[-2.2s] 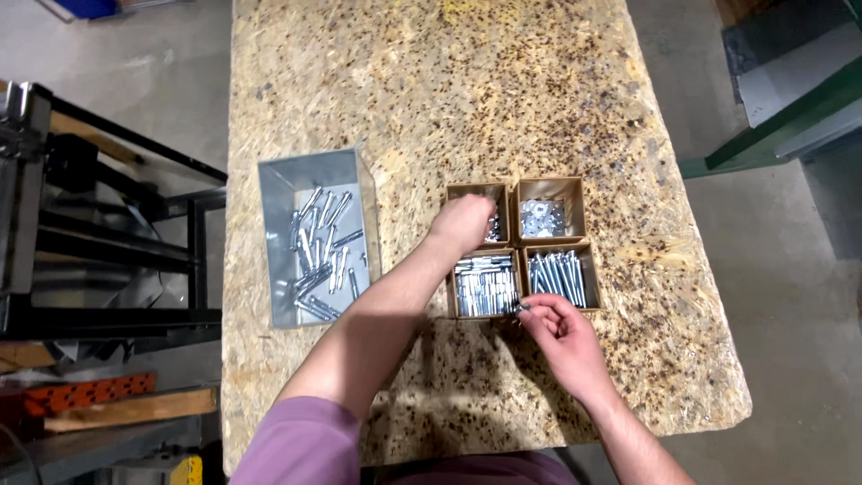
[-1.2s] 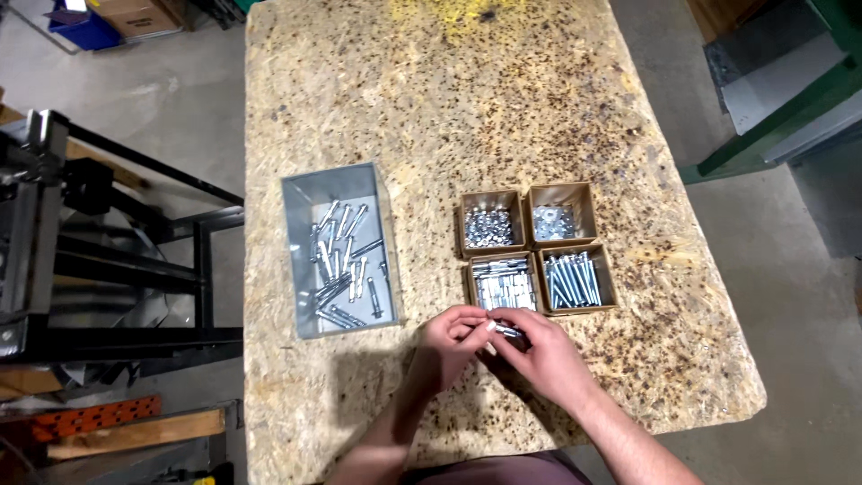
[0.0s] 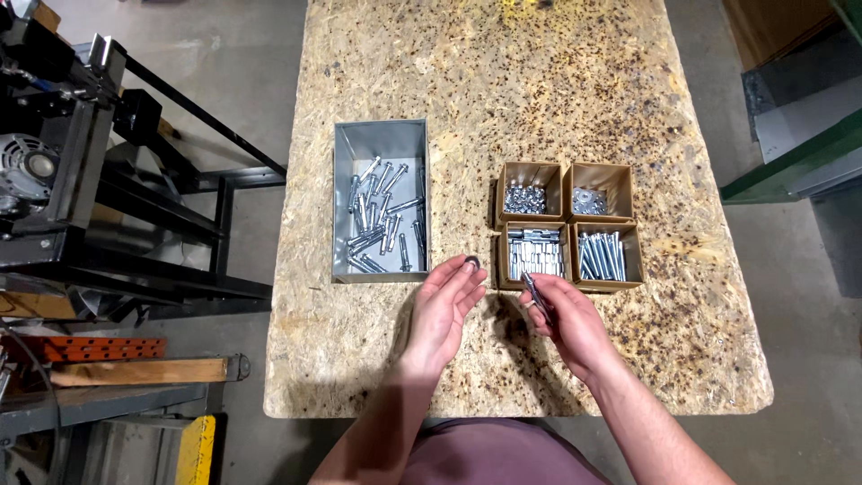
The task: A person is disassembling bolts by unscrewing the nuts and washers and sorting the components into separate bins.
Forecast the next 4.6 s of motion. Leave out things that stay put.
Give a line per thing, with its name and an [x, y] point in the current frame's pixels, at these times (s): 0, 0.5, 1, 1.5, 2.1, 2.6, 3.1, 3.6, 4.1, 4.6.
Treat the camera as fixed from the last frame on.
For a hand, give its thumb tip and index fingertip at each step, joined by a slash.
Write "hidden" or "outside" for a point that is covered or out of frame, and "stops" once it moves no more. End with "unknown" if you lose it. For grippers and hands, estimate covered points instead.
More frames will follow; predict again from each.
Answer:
steel bolt: [536, 296] [584, 305] [625, 320] [645, 319] [548, 315] [513, 317] [537, 334] [555, 337] [566, 333] [587, 304]
flat steel washer: [471, 264] [537, 254] hidden hidden hidden hidden hidden hidden hidden hidden
steel anchor sleeve: [535, 292] [583, 303] [623, 315] [643, 313] [539, 312] [499, 304] [489, 271] [514, 244] [517, 233] hidden
left hand: [466, 270]/[464, 257] [536, 258]/[525, 247] [590, 198]/[601, 202] [598, 189]/[619, 182] [522, 311]/[521, 305] [481, 294]/[480, 288] [480, 265]/[468, 252] [519, 253]/[515, 242] [519, 257]/[514, 246] [573, 324]/[571, 310]
right hand: [545, 286]/[530, 278] [588, 296]/[574, 286] [627, 313]/[611, 302] [646, 308]/[628, 294] [532, 315]/[522, 296] [517, 321]/[506, 309] [541, 324]/[527, 311] [563, 329]/[555, 316] [574, 323]/[567, 302] [605, 305]/[605, 284]

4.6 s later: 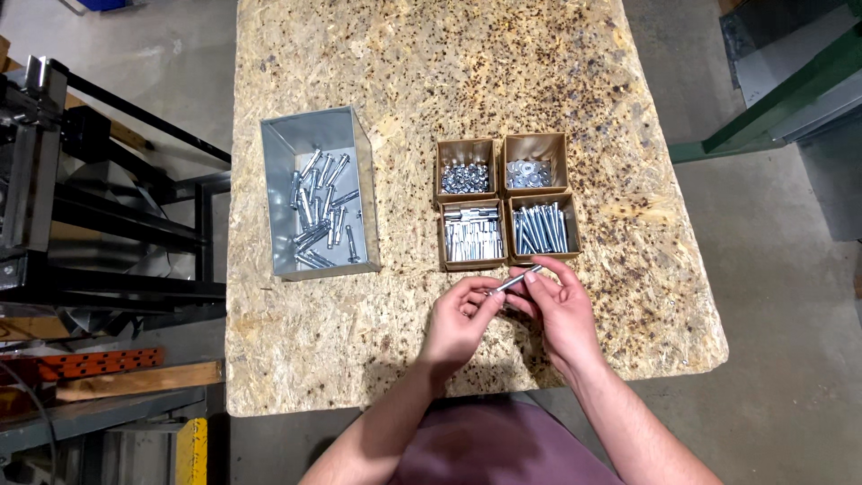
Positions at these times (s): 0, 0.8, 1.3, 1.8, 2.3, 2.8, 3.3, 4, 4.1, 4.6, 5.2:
steel bolt: [515, 280] [526, 264] [536, 218] [530, 220] hidden hidden hidden hidden hidden hidden hidden
steel bolt: [295, 189] [295, 189] [295, 189] [295, 189] [295, 189] [295, 189] [291, 185] [312, 291] [322, 290] [391, 288] [447, 314]
steel hex nut: hidden hidden hidden hidden hidden hidden hidden [300, 260] [310, 263] [383, 285] [421, 311]
flat steel washer: hidden hidden hidden hidden hidden hidden hidden [300, 264] [310, 267] [385, 288] [427, 311]
steel anchor sleeve: hidden hidden hidden hidden hidden hidden hidden [305, 294] [315, 294] [390, 292] [443, 316]
left hand: [500, 302]/[499, 288] [471, 278]/[469, 261] [405, 295]/[405, 281] [355, 318]/[362, 313] [323, 310]/[327, 298] [289, 339]/[299, 334] [275, 333]/[285, 324] [305, 286]/[304, 257] [320, 288]/[319, 261] [381, 305]/[379, 281] [420, 316]/[421, 307]
right hand: [532, 279]/[535, 258] [523, 266]/[530, 252] [528, 229]/[533, 213] [524, 228]/[535, 213] [343, 241]/[354, 229] [281, 213]/[295, 162] [285, 212]/[284, 168] [302, 323]/[302, 264] [305, 320]/[308, 252] [400, 294]/[394, 280] [427, 325]/[425, 296]

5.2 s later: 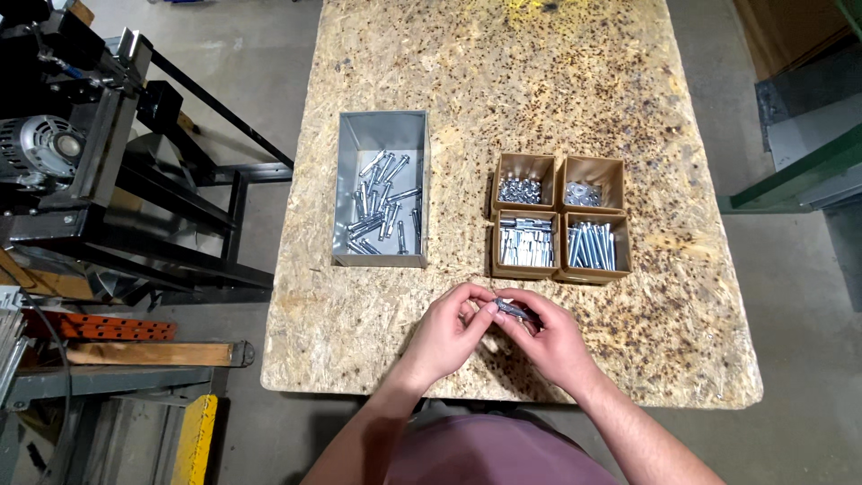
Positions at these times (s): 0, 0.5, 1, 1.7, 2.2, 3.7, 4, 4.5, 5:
steel bolt: [515, 311] [519, 305] [511, 298] [501, 280] [494, 282] [556, 296] [560, 309] [565, 313] [520, 300]
steel hex nut: [494, 303] [499, 301] [491, 293] [481, 275] [474, 277] [520, 198] hidden hidden hidden
flat steel washer: [498, 304] [505, 302] [495, 293] [486, 276] [480, 279] [541, 283] [546, 294] [551, 297] [508, 292]
steel anchor sleeve: [515, 311] [520, 305] [511, 298] [501, 279] [494, 282] [556, 294] [561, 307] [567, 311] [521, 299]
left hand: [494, 307]/[493, 299] [498, 296]/[498, 313] [484, 286]/[495, 285] [478, 273]/[482, 284] [477, 268]/[470, 296] [524, 212]/[523, 200] [510, 197]/[524, 192] [514, 176]/[528, 173] [509, 291]/[509, 282]
right hand: [495, 318]/[497, 290] [503, 315]/[506, 295] [497, 305]/[500, 284] [487, 287]/[491, 268] [480, 289]/[483, 268] [542, 293]/[542, 276] [543, 310]/[544, 291] [547, 312]/[550, 292] [503, 307]/[503, 282]

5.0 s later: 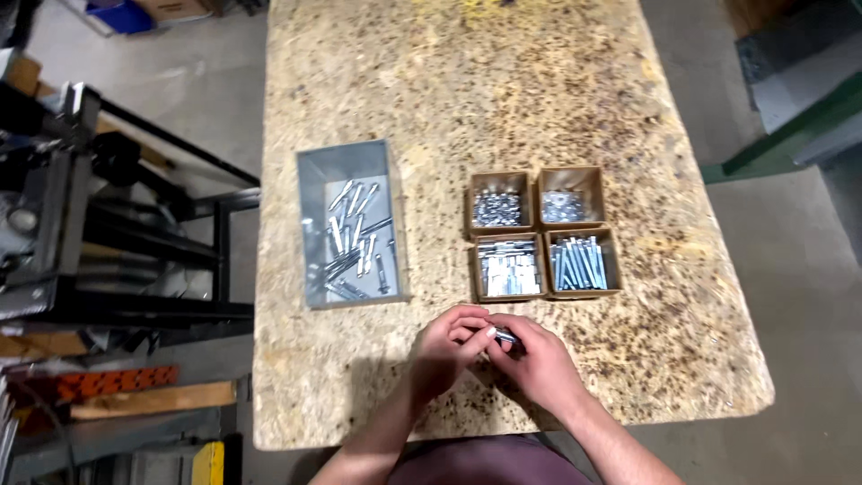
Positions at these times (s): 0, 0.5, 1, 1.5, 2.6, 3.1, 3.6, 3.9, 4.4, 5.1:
steel bolt: [506, 337] [472, 338] [498, 331] [546, 339] [621, 331] [535, 330] [491, 348] [485, 344] [508, 348] [547, 339]
flat steel washer: [492, 331] [438, 326] [437, 318] [490, 271] hidden hidden hidden hidden hidden hidden
steel anchor sleeve: [506, 337] [475, 340] [498, 331] [546, 339] [621, 331] [535, 330] [477, 338] [470, 327] [458, 290] [503, 249]
left hand: [492, 333]/[491, 319] [430, 328]/[433, 313] [428, 319]/[421, 306] [485, 276]/[474, 261] [552, 193]/[589, 180] [516, 327]/[514, 318] [461, 335]/[455, 319] [463, 329]/[460, 308] [444, 295]/[437, 278] [488, 259]/[499, 250]
right hand: [488, 348]/[485, 320] [468, 341]/[464, 326] [505, 321]/[486, 312] [550, 324]/[529, 319] [619, 314]/[604, 323] [525, 330]/[515, 313] [481, 345]/[479, 331] [483, 341]/[474, 338] [512, 344]/[497, 340] [557, 339]/[540, 333]

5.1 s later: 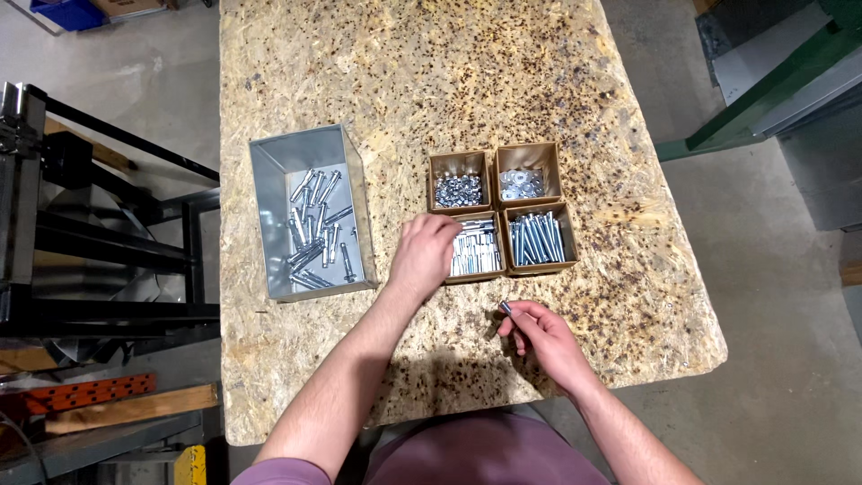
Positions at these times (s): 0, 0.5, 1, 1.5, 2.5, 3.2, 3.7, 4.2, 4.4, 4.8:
steel bolt: [510, 314] [512, 312] [504, 313] [494, 302] [459, 345] [557, 234] [529, 235] hidden hidden hidden
left hand: [450, 240]/[461, 230] [469, 249]/[468, 230] [475, 252]/[467, 230] [476, 339]/[474, 319] [454, 319]/[459, 307] [438, 335]/[442, 323] [415, 351]/[417, 339] [346, 373]/[356, 364] [318, 375]/[328, 369] [274, 378]/[285, 368]
right hand: [519, 313]/[503, 309] [519, 312]/[504, 307] [511, 313]/[495, 305] [504, 299]/[510, 273] [468, 343]/[463, 324] [562, 237]/[559, 239] [526, 246]/[539, 244] [318, 258]/[334, 251] [304, 244]/[323, 247] [283, 247]/[313, 251]

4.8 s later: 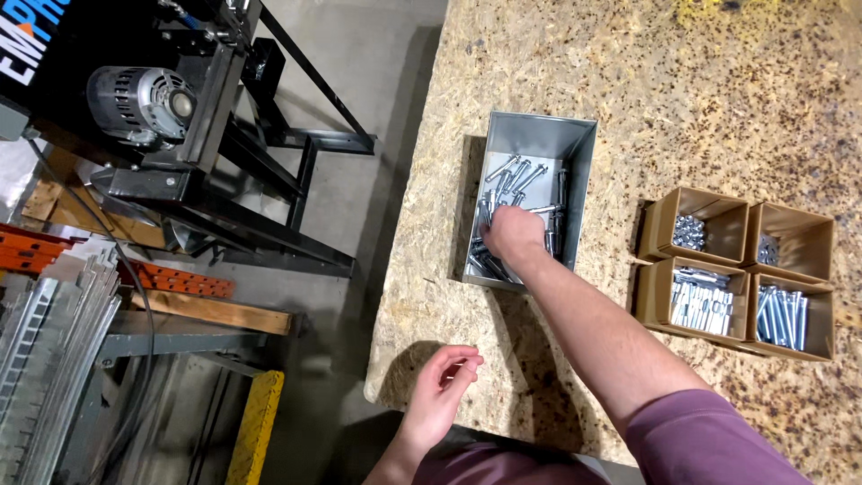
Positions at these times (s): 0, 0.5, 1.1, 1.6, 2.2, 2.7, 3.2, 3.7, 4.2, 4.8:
sleeved bolt with nut and washer: [515, 203] [514, 207] [567, 329] [651, 363] [705, 367] [700, 355] [683, 358] [672, 356] [683, 357] [703, 372]
left hand: [475, 363]/[480, 356] [473, 354]/[479, 346] [555, 325]/[555, 312] [656, 369]/[658, 354] [708, 379]/[688, 369] [707, 348]/[688, 362] [695, 341]/[682, 352] [665, 338]/[673, 336] [680, 345]/[697, 341] [712, 367]/[728, 364]
right hand: [477, 226]/[504, 239] [495, 213]/[509, 238] [593, 350]/[581, 355] [685, 364]/[655, 355] [711, 380]/[700, 343] [690, 365]/[697, 337] [666, 368]/[678, 342] [661, 365]/[673, 344] [679, 373]/[691, 348] [705, 388]/[708, 366]

